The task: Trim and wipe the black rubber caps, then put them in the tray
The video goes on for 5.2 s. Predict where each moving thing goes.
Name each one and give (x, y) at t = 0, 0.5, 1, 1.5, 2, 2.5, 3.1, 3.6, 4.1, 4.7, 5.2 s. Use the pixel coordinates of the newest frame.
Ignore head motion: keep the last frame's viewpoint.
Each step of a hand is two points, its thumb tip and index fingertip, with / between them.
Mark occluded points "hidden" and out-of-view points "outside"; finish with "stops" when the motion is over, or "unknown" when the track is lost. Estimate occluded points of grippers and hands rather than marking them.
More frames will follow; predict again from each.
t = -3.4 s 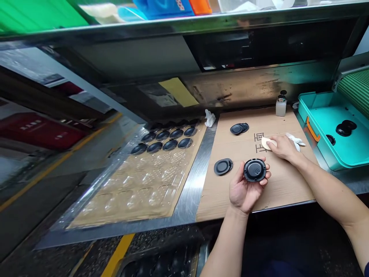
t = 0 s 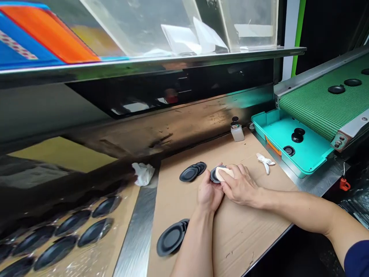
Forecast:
black rubber cap: (216, 175) (224, 175) (230, 175) (234, 170) (233, 175) (227, 177) (228, 176) (226, 177) (225, 176) (228, 172) (229, 172)
cream wiping sponge: (224, 173) (223, 171) (224, 174) (224, 179) (234, 161) (230, 177) (237, 157) (224, 168) (240, 157) (240, 160) (232, 164)
left hand: (208, 170)/(220, 165) (212, 169)/(224, 164) (218, 167)/(227, 162) (218, 167)/(226, 164) (220, 169)/(228, 169) (216, 169)/(226, 165) (216, 170)/(227, 166) (217, 170)/(225, 166) (214, 174)/(219, 165) (234, 175)/(214, 167) (233, 178)/(210, 167)
right hand: (222, 184)/(219, 172) (224, 181)/(217, 169) (225, 178)/(219, 169) (225, 179)/(220, 171) (233, 167)/(232, 151) (230, 177)/(222, 172) (236, 160)/(234, 152) (226, 176)/(224, 164) (239, 159)/(239, 150) (239, 163)/(239, 155) (230, 161)/(230, 160)

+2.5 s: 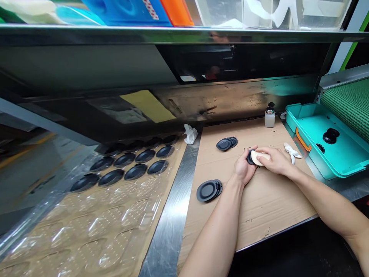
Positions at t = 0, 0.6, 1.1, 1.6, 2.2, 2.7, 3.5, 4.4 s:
cream wiping sponge: (259, 158) (268, 142) (253, 149) (267, 143) (268, 146) (265, 146) (269, 144) hidden
left hand: (247, 148)/(256, 146) (247, 148)/(257, 147) (248, 149)/(256, 147) (246, 151)/(251, 145) (266, 157)/(250, 144) (264, 159)/(246, 143) (248, 149)/(258, 147) (252, 148)/(262, 164)
right hand: (260, 158)/(253, 151) (268, 144)/(266, 137) (255, 156)/(254, 145) (269, 144)/(270, 136) (267, 148)/(268, 141) (263, 144)/(261, 143) (268, 143)/(269, 136) (258, 154)/(257, 155)

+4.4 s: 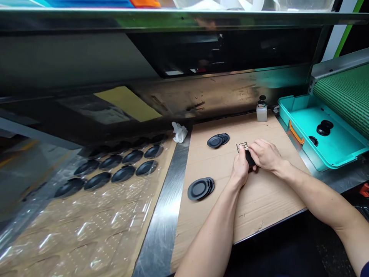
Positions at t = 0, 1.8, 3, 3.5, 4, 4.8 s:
black rubber cap: (250, 158) (245, 153) (212, 142) (224, 141) (237, 191) (268, 256)
stack of black rubber caps: (218, 141) (218, 141) (218, 141) (224, 143) (236, 190) (269, 254)
cream wiping sponge: hidden (259, 149) (258, 158) (265, 155) stops
orange-handled tool: (365, 189) (365, 189) (365, 189) (358, 192) (344, 216) outside
left hand: (243, 144)/(254, 159) (230, 144)/(252, 148) (221, 142)/(211, 142) (235, 146)/(227, 143) (246, 207)/(245, 174) (264, 241)/(274, 242)
right hand: (250, 149)/(249, 151) (258, 143)/(259, 146) (273, 155)/(272, 152) (353, 198)/(360, 191) unknown

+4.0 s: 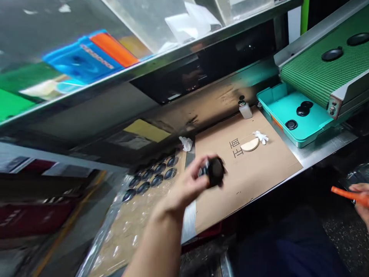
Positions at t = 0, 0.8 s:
black rubber cap: (212, 171) (267, 222)
stack of black rubber caps: (214, 171) (268, 220)
orange-handled tool: (325, 181) (295, 227)
left hand: (217, 179)/(221, 160) (262, 211)/(272, 212)

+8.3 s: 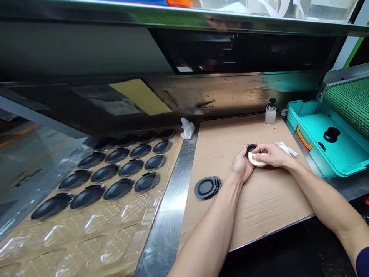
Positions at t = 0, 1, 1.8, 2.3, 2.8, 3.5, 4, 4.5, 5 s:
black rubber cap: (251, 151) (238, 150) (254, 156) (257, 158) (257, 160) (249, 155) (249, 155) (256, 159) (257, 161)
cream wiping sponge: (257, 158) (262, 148) hidden hidden hidden (263, 147) (263, 149) hidden hidden
left hand: (246, 145)/(256, 143) (229, 146)/(240, 139) (248, 148)/(258, 148) (251, 148)/(260, 152) (251, 148)/(259, 152) (247, 151)/(259, 150) (246, 151)/(258, 150) (250, 148)/(259, 154) (252, 148)/(261, 157)
right hand: (254, 156)/(252, 154) (265, 143)/(265, 144) (258, 149)/(256, 149) (257, 152)/(256, 153) (257, 152)/(255, 153) (262, 142)/(260, 144) (261, 145)/(260, 148) (258, 152)/(257, 153) (258, 153)/(257, 155)

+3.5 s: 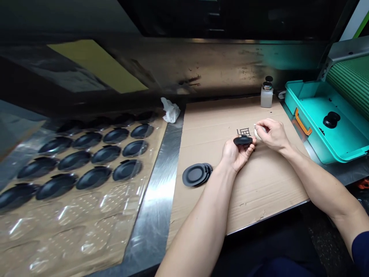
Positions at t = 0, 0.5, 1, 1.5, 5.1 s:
black rubber cap: (243, 141) (242, 140) (251, 145) (251, 147) (259, 224)
stack of black rubber caps: (199, 174) (199, 174) (199, 174) (199, 174) (257, 227)
cream wiping sponge: (258, 132) (258, 134) hidden hidden (265, 125)
orange-handled tool: (366, 203) (366, 203) (366, 203) (366, 203) (300, 253)
left hand: (240, 136)/(253, 135) (239, 136)/(253, 135) (243, 132)/(254, 139) (246, 132)/(256, 143) (265, 228)/(261, 216)
right hand: (256, 126)/(254, 128) (256, 130)/(254, 133) (252, 137)/(252, 138) (252, 138)/(251, 140) (300, 259)/(309, 255)

